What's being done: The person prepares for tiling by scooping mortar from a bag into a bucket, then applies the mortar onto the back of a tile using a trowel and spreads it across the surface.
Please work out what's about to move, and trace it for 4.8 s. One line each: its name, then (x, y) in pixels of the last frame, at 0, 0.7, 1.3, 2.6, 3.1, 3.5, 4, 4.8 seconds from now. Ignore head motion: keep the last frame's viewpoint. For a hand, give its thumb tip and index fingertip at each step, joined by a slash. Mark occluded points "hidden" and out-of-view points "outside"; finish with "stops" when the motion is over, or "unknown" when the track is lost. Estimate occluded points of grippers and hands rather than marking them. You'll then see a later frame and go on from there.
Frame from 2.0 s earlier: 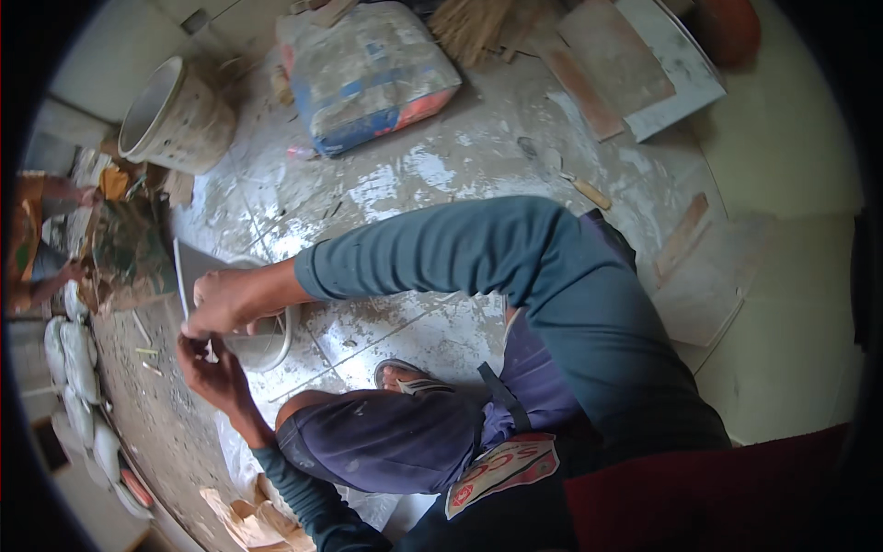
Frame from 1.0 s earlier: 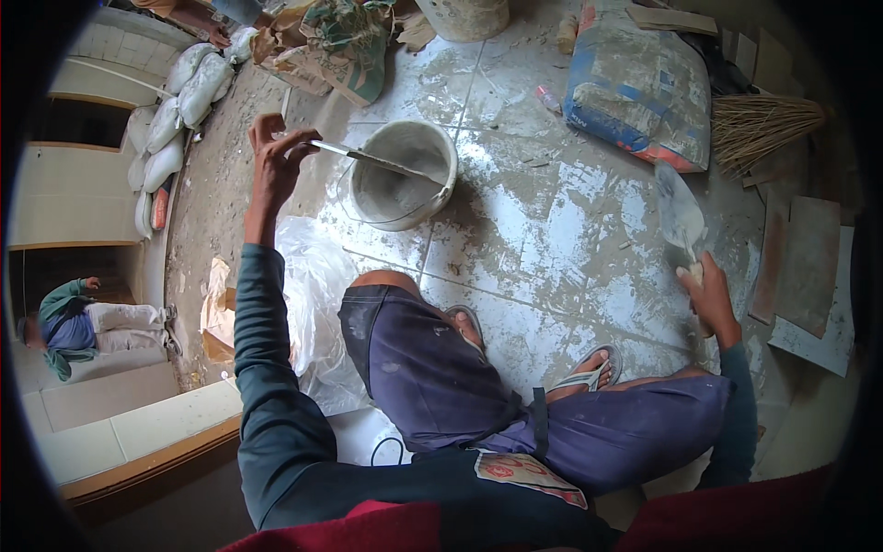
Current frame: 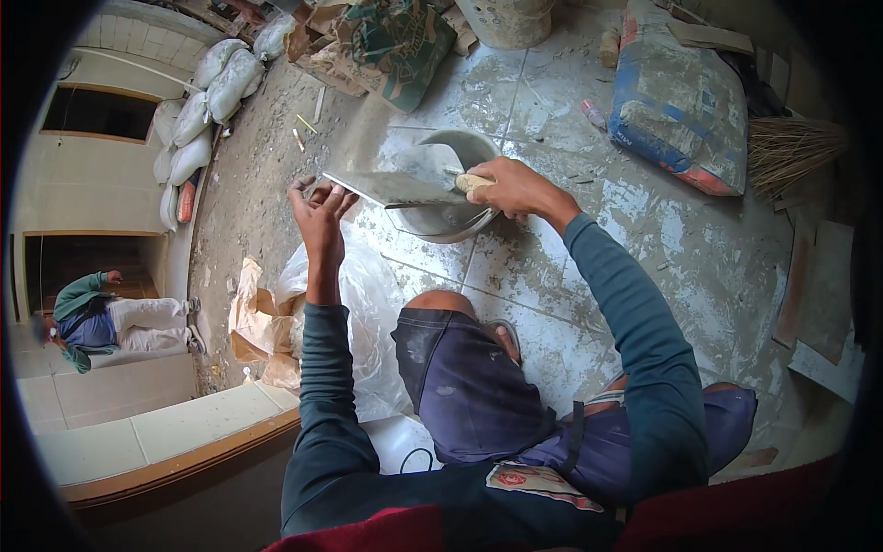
grey-brown rectangular tile: (393, 189) (399, 194) (407, 209) (387, 205) (373, 199) (358, 209) (336, 213) (401, 123)
metal trowel with wooden handle: (444, 171) (448, 166) (568, 9) (434, 149) (449, 191) (409, 227) (426, 213) (746, 135)
left hand: (336, 182)/(318, 176) (351, 168)/(387, 184) (335, 189)/(375, 209) (333, 198)/(341, 197) (324, 181)/(332, 186) (298, 200)/(308, 200) (272, 209)/(279, 212) (282, 148)/(298, 134)
right hand: (474, 188)/(472, 171) (489, 189)/(494, 177) (503, 30)/(513, 21) (488, 202)/(491, 166) (477, 227)/(477, 197) (456, 268)/(445, 229) (461, 248)/(454, 210) (741, 166)/(729, 161)

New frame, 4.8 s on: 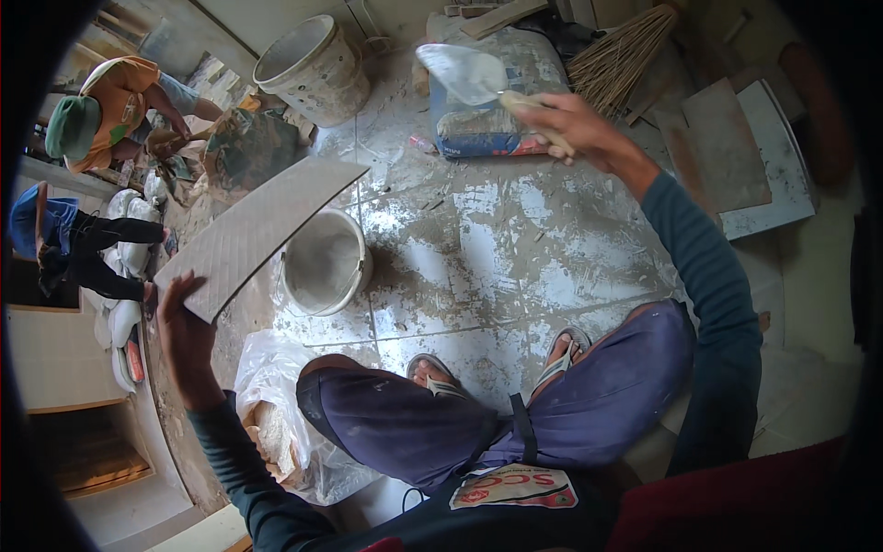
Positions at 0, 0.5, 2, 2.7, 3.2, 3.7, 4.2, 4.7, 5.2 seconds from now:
grey-brown rectangular tile: (255, 232) (471, 88) (455, 79) stops
metal trowel with wooden handle: (487, 86) (615, 106) (274, 132) (264, 174) (257, 187) (314, 150) (291, 174) (268, 200) (253, 184)
open brown paper cement bag: hidden hidden (247, 158) (254, 184) (267, 176) (280, 156) (271, 182) (259, 190) (255, 191)
left hand: (180, 282)/(189, 268) (468, 98)/(480, 91) (276, 176)/(276, 176) (304, 199)/(301, 186) (251, 199)/(238, 204) (271, 197)/(257, 190) (286, 203)/(276, 189) (266, 211)/(249, 214) (258, 225)/(245, 230)
right hand: (522, 111)/(520, 114) (645, 140)/(628, 136) (295, 141)/(308, 136) (274, 180)/(283, 181) (277, 197)/(284, 192) (320, 167)/(326, 163) (298, 202)/(305, 201) (280, 196)/(292, 200) (265, 176)/(278, 177)

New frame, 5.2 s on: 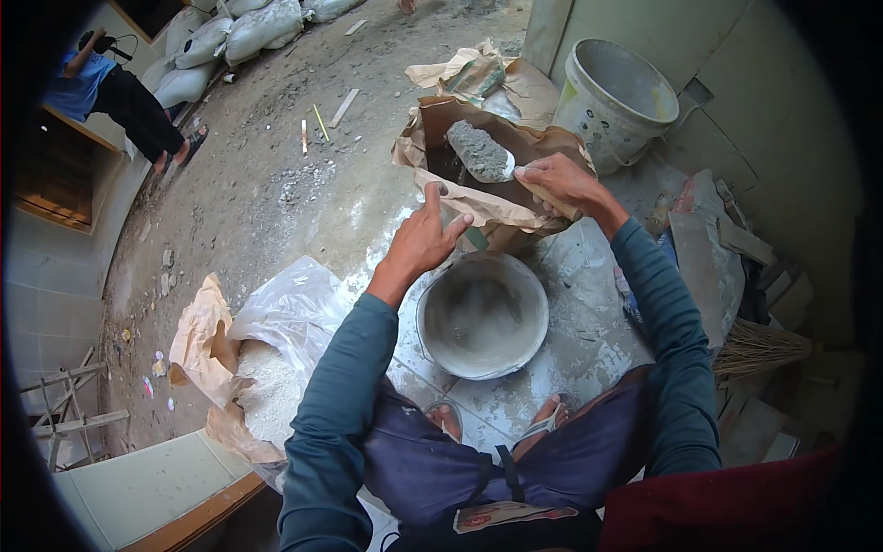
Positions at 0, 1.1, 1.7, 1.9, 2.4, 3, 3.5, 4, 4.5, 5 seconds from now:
metal trowel with wooden handle: (497, 161) (507, 313) (491, 297) (494, 299) (505, 294) (503, 312) (567, 255) (636, 309) (640, 403) (627, 508)
open brown paper cement bag: (490, 168) (499, 175) (499, 175) (499, 175) (499, 175) (499, 175) (499, 175) (476, 168) (474, 121) (482, 95)
left hand: (468, 215)/(439, 192) (411, 255)/(390, 236) (415, 263)/(393, 243) (421, 262)/(399, 241) (419, 262)/(398, 242) (423, 259)/(400, 246) (476, 247)/(437, 226) (518, 237)/(505, 230) (506, 129)/(480, 113) (557, 134)/(531, 111)
right hand: (521, 173)/(529, 190) (541, 321)/(554, 328) (539, 310)/(530, 298) (540, 308)/(535, 299) (560, 311)/(552, 288) (553, 312)/(547, 304) (621, 300)/(614, 269) (651, 353)/(651, 342) (634, 437)/(633, 434) (616, 521)/(606, 524)

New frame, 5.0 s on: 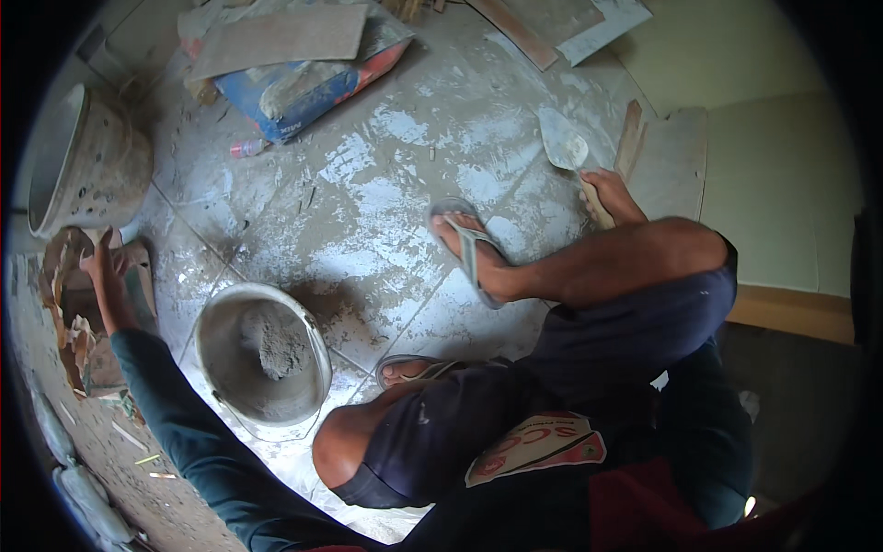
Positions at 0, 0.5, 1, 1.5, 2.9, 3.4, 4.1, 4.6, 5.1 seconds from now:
metal trowel with wooden handle: (571, 155) (549, 115) (517, 71) (494, 51) (446, 76) (517, 56) (486, 70) (442, 108) (498, 81)
open brown paper cement bag: (94, 306) (109, 294) stops
left hand: (118, 224)/(104, 248) (128, 325)/(98, 316) (257, 367)/(187, 349) (301, 417)/(254, 401) (324, 419)/(292, 396) (326, 423)/(296, 397) (348, 404)/(310, 383) (339, 393)/(303, 365) (349, 379)/(308, 354)
right hand: (585, 172)/(586, 184) (551, 116)/(548, 125) (521, 64)/(520, 73) (515, 56)/(512, 61) (470, 72)/(469, 76) (530, 66)/(530, 71) (505, 85)/(503, 87) (474, 98)/(476, 103) (508, 81)/(510, 88)

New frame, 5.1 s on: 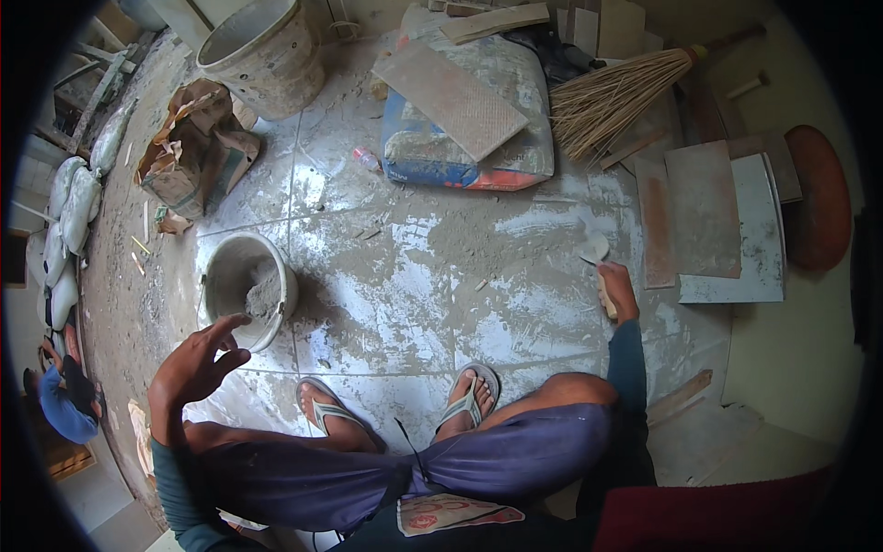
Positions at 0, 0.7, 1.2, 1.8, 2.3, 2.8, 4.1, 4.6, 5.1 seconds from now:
metal trowel with wooden handle: (597, 257) (520, 242) (549, 266) (547, 309) (533, 321) stops
glossy white tile with reddish back: (655, 221) (655, 221) (655, 221) (655, 221) (652, 219) (647, 218) (648, 324) (603, 227) (447, 99)
left hand: (245, 357)/(243, 321) (236, 348)/(241, 311) (232, 335)/(240, 301) (250, 312)/(256, 279) (252, 313)/(257, 286) (257, 308)/(262, 282) (259, 273)/(269, 252) (292, 281)/(296, 256) (244, 353)/(241, 317)
right hand: (598, 264)/(596, 272) (543, 266)/(547, 265) (559, 287)/(558, 293) (572, 323)/(567, 329) (646, 268)/(643, 276) (674, 261)/(666, 260) (646, 361)/(641, 366) (628, 273)/(632, 276) (481, 78)/(491, 87)

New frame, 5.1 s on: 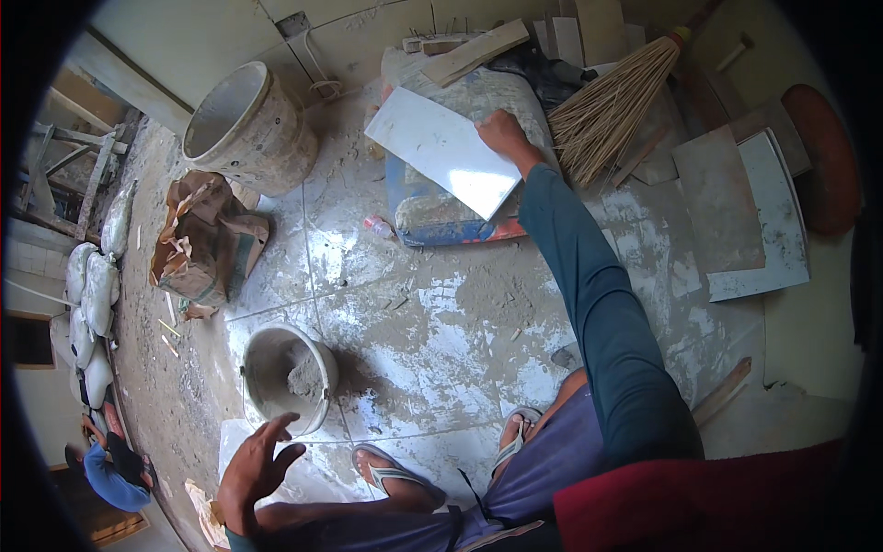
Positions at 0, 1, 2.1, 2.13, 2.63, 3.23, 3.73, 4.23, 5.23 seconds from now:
metal trowel with wooden handle: (566, 357) (572, 345) (734, 355) (735, 355) (725, 318) (710, 338) (689, 331) (708, 312) (653, 225)
left hand: (300, 450)/(290, 418) (294, 398)/(297, 367) (307, 380)/(308, 352) (308, 380)/(308, 352) (301, 395)/(297, 367) (294, 402)/(288, 377) (292, 408)/(286, 380) (293, 416)/(292, 389) (288, 433)/(283, 410)
right hand: (472, 120)/(484, 126) (593, 369)/(598, 352) (720, 367)/(721, 372) (723, 368)/(724, 372) (725, 338)/(731, 337) (706, 359)/(709, 358) (696, 358)/(703, 354) (704, 342)/(711, 327) (663, 242)/(663, 236)

